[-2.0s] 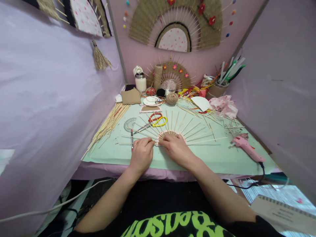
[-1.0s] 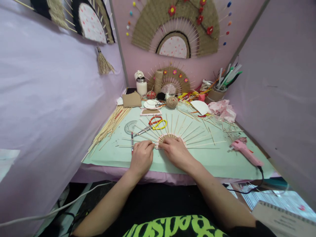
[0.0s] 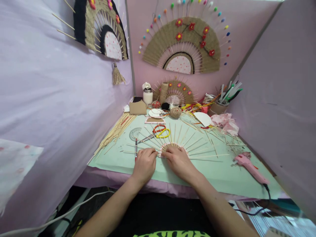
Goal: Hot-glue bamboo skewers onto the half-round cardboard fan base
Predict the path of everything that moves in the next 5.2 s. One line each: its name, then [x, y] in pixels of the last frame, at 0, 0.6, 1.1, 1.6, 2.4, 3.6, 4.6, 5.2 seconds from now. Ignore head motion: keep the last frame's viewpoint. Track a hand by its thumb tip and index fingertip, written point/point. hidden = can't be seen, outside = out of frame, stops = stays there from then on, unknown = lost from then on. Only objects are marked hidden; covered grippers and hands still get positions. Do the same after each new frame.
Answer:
pink hot glue gun: [250, 167] [250, 167] [250, 167] [250, 167] [254, 165] hidden [175, 148] [176, 149]
left hand: [154, 154]/[159, 154] [154, 155]/[159, 154] [154, 155]/[159, 154] [154, 155]/[159, 153] [154, 154]/[160, 151] [149, 142]/[152, 146] [146, 137]/[148, 140] [146, 138]/[147, 141]
right hand: [166, 156]/[161, 157] [166, 155]/[161, 157] [166, 155]/[161, 157] [168, 156]/[162, 156] [244, 159]/[246, 156] unknown

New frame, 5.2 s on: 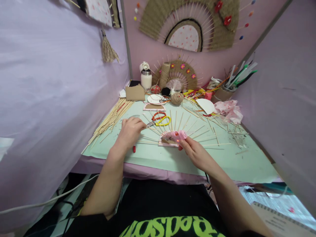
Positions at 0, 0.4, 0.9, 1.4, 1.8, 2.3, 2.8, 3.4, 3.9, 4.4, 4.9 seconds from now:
pink hot glue gun: [177, 138] [178, 137] [179, 138] [180, 138] [215, 134] [248, 144] [239, 146] [242, 146] [242, 152] stops
left hand: [144, 126]/[146, 129] [144, 126]/[146, 130] [144, 127]/[147, 131] [146, 130]/[148, 133] [148, 131]/[149, 135] [150, 132]/[150, 136] [150, 132]/[150, 137] [151, 132]/[151, 137] [151, 133]/[151, 138] [161, 143]/[160, 137] [160, 143]/[161, 136]
right hand: [179, 139]/[178, 147] [180, 139]/[179, 147] [181, 139]/[181, 148] [182, 140]/[183, 149] [215, 138]/[207, 142] [242, 144]/[245, 144] [235, 145]/[241, 147] [231, 142]/[232, 136] [167, 144]/[163, 142] stops

